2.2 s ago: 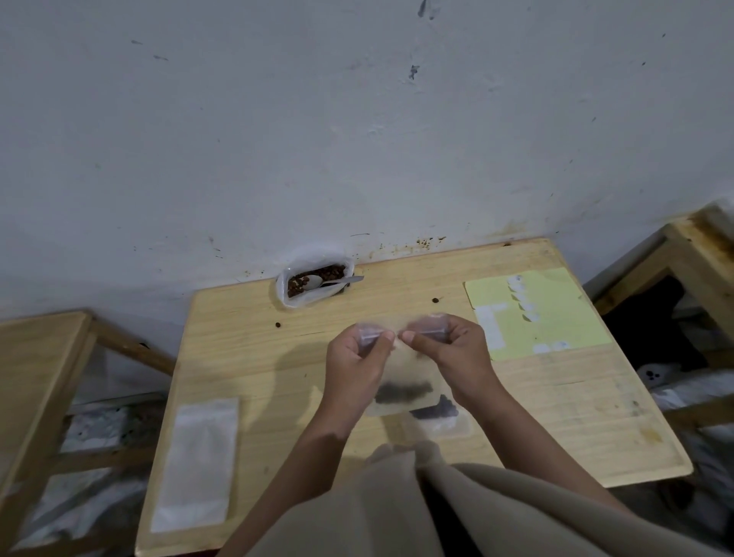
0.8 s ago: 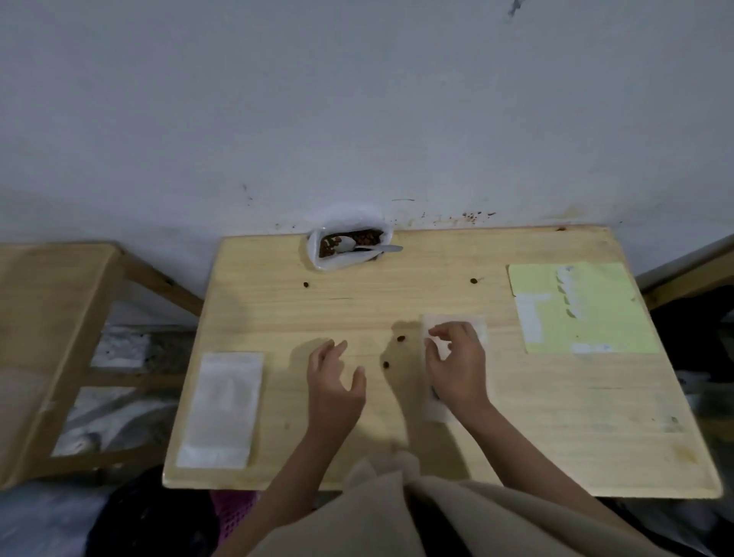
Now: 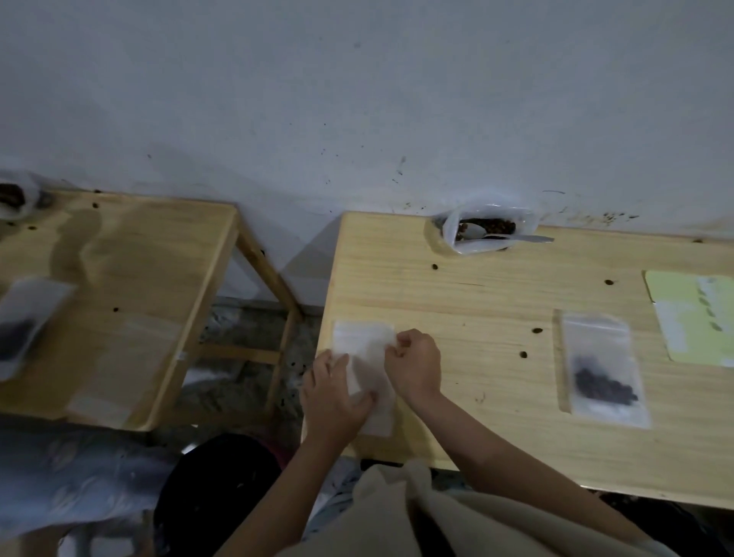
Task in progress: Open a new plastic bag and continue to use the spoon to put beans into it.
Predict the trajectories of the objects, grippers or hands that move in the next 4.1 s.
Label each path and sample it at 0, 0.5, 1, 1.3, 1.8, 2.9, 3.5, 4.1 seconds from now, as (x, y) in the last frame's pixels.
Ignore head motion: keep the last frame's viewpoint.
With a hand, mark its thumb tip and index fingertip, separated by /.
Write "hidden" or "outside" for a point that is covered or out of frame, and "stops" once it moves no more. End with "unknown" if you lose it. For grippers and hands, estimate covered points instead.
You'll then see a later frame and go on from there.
clear plastic zip bag: (365, 374) (370, 377) (488, 313) (551, 299) (555, 294) (569, 309) (540, 297) (523, 285)
left hand: (374, 390)/(343, 356) (358, 352)/(353, 332) (471, 292)/(471, 278) (537, 280)/(531, 274) (540, 284)/(536, 279) (558, 290)/(550, 287) (529, 329)/(492, 269) (537, 321)/(483, 257)
right hand: (389, 346)/(395, 339) (399, 342)/(399, 343) (506, 301)/(510, 311) (542, 302)/(550, 307) (554, 299)/(567, 300) (553, 288)/(558, 280) (551, 305)/(581, 285) (523, 277)/(527, 276)

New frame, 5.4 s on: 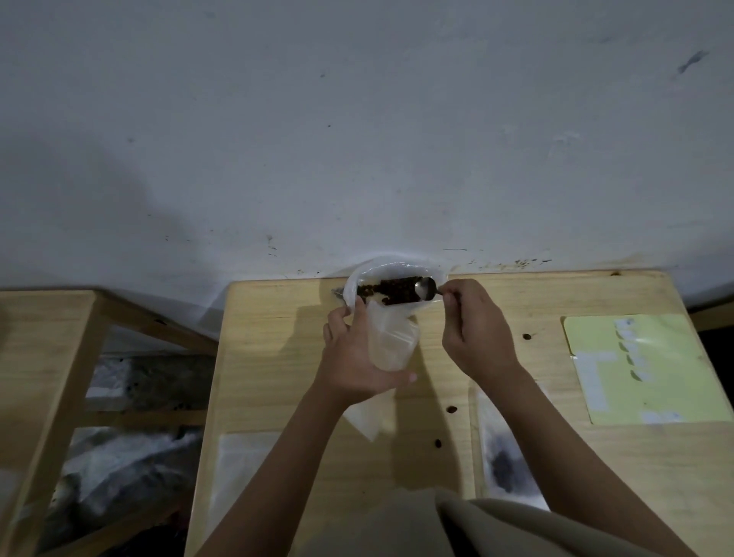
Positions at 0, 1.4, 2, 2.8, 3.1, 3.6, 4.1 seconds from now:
clear plastic zip bag: (388, 350) (379, 359) (380, 358) (375, 361) (376, 364) (377, 356) (376, 350)
metal spoon: (436, 291) (449, 317) (419, 295) (437, 309) (441, 322) (413, 296) (394, 300)
left hand: (417, 374)/(364, 290) (403, 388)/(359, 301) (403, 387)/(355, 302) (398, 389)/(348, 308) (398, 387)/(348, 305) (399, 379)/(347, 302) (400, 374)/(350, 301)
right hand: (450, 294)/(442, 289) (494, 314)/(477, 315) (445, 295)/(431, 290) (480, 312)/(463, 310) (491, 320)/(473, 320) (442, 300)/(427, 294) (412, 301)/(400, 295)

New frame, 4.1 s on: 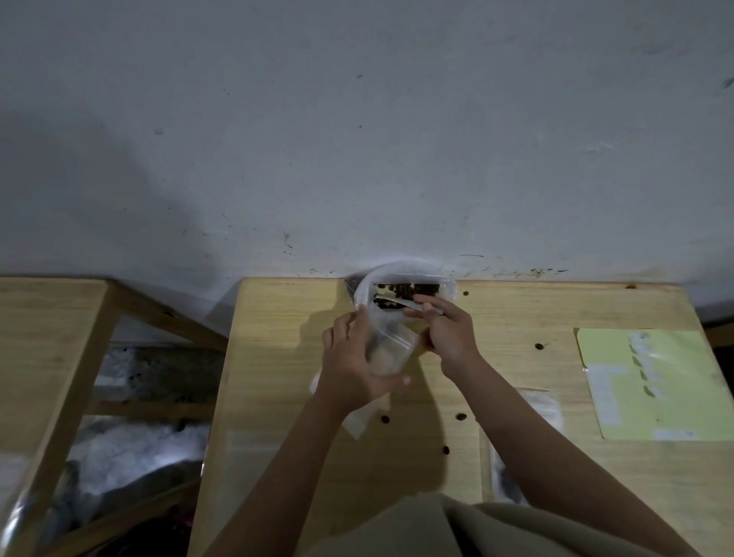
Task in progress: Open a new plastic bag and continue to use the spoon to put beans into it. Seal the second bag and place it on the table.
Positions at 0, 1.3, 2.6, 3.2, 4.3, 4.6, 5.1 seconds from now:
clear plastic zip bag: (388, 354) (392, 361) (570, 544) outside (619, 497) (562, 481) (539, 481)
metal spoon: (407, 303) (441, 304) (421, 301) stops
left hand: (411, 379)/(363, 303) (427, 377)/(349, 302) (476, 424)/(493, 448) (603, 460)/(602, 459) (547, 417)/(557, 427) (513, 432)/(487, 411) (431, 453)/(423, 432)
right hand: (426, 305)/(413, 298) (478, 315)/(464, 305) (567, 432)/(568, 448) (657, 466)/(656, 477) (617, 429)/(603, 422) (562, 457)/(591, 440) (558, 458)/(559, 446)

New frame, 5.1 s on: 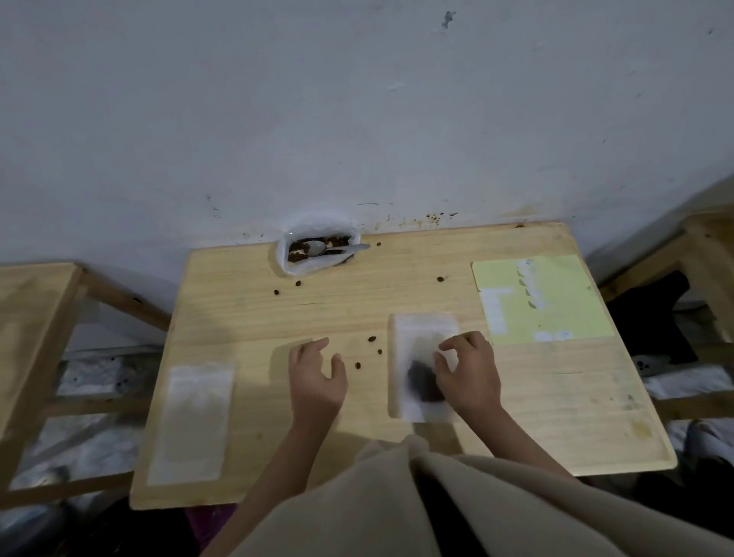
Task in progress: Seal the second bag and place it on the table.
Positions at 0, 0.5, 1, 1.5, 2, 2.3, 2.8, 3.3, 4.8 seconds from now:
clear plastic zip bag: (193, 423) (193, 423) (199, 419) (198, 420) (239, 338) (250, 311) (271, 324) (307, 325) (302, 292)
left hand: (334, 359)/(327, 344) (185, 416)/(167, 405) (180, 425)/(169, 402) (171, 400)/(164, 390) (213, 333)/(202, 330) (247, 309)/(234, 315) (264, 308)/(255, 300) (292, 313)/(291, 305) (319, 324)/(275, 265)
right hand: (440, 354)/(443, 346) (240, 400)/(247, 388) (205, 392)/(222, 382) (237, 381)/(225, 380) (258, 327)/(263, 341) (257, 325)/(270, 336) (280, 313)/(281, 313) (328, 281)/(306, 294) (351, 260)/(358, 269)

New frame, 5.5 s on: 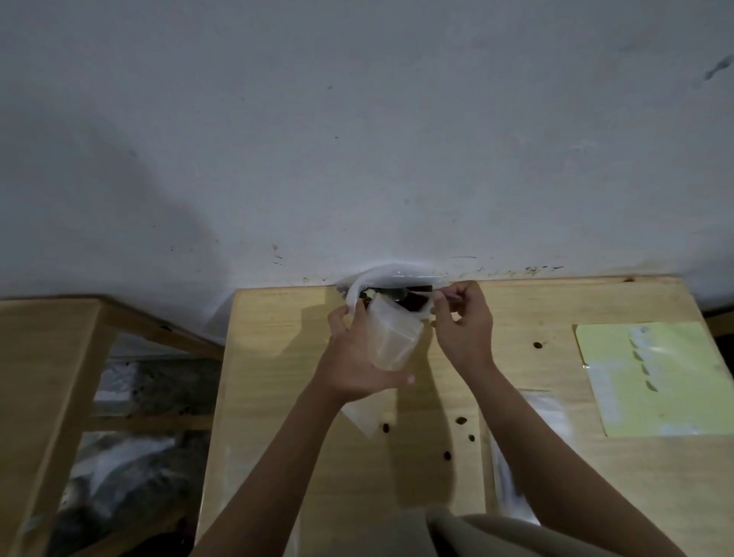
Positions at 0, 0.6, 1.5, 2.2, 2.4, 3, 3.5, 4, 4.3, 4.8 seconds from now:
clear plastic zip bag: (390, 345) (402, 350) (408, 360) (396, 372) (388, 377) (397, 371) (397, 365) (398, 362) (396, 365) (386, 376)
metal spoon: (424, 294) (435, 311) (438, 311) (451, 321) (457, 327) (451, 329) (432, 314) (415, 311) (428, 320) (454, 327)
left hand: (415, 377)/(368, 292) (432, 382)/(384, 299) (436, 396)/(385, 305) (419, 417)/(372, 311) (410, 420)/(363, 321) (419, 409)/(374, 315) (420, 405)/(376, 310) (424, 405)/(377, 312) (422, 405)/(376, 311) (407, 413)/(358, 324)
right hand: (439, 292)/(446, 295) (450, 320)/(444, 322) (446, 308)/(440, 313) (481, 321)/(475, 322) (495, 327)/(491, 329) (487, 328)/(480, 326) (460, 314)/(451, 315) (423, 311)/(420, 313) (445, 321)/(444, 327) (485, 329)/(484, 332)

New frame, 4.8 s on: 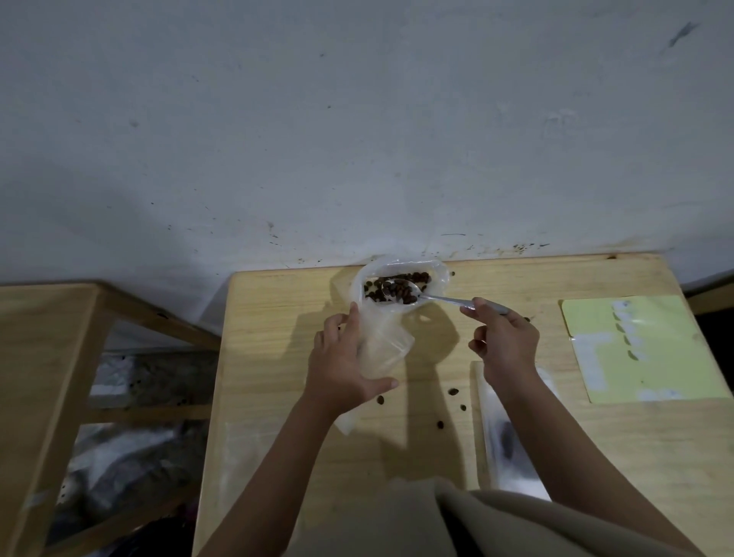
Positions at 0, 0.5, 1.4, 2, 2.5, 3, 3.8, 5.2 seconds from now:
clear plastic zip bag: (381, 348) (384, 346) (394, 326) (384, 340) (378, 353) (386, 345) (421, 360) (578, 441)
metal spoon: (445, 300) (445, 291) (420, 290) (424, 289) (447, 307) (450, 296) (446, 301) (446, 301)
left hand: (401, 382)/(353, 299) (404, 377)/(353, 300) (416, 361)/(372, 278) (410, 376)/(361, 291) (398, 385)/(348, 304) (412, 375)/(351, 298) (450, 383)/(378, 299) (561, 420)/(568, 424)
right hand: (475, 301)/(473, 304) (475, 295)/(471, 292) (432, 288)/(426, 289) (445, 290)/(442, 292) (486, 308)/(481, 310) (483, 297)/(476, 298) (452, 342)/(453, 340) (577, 425)/(606, 431)

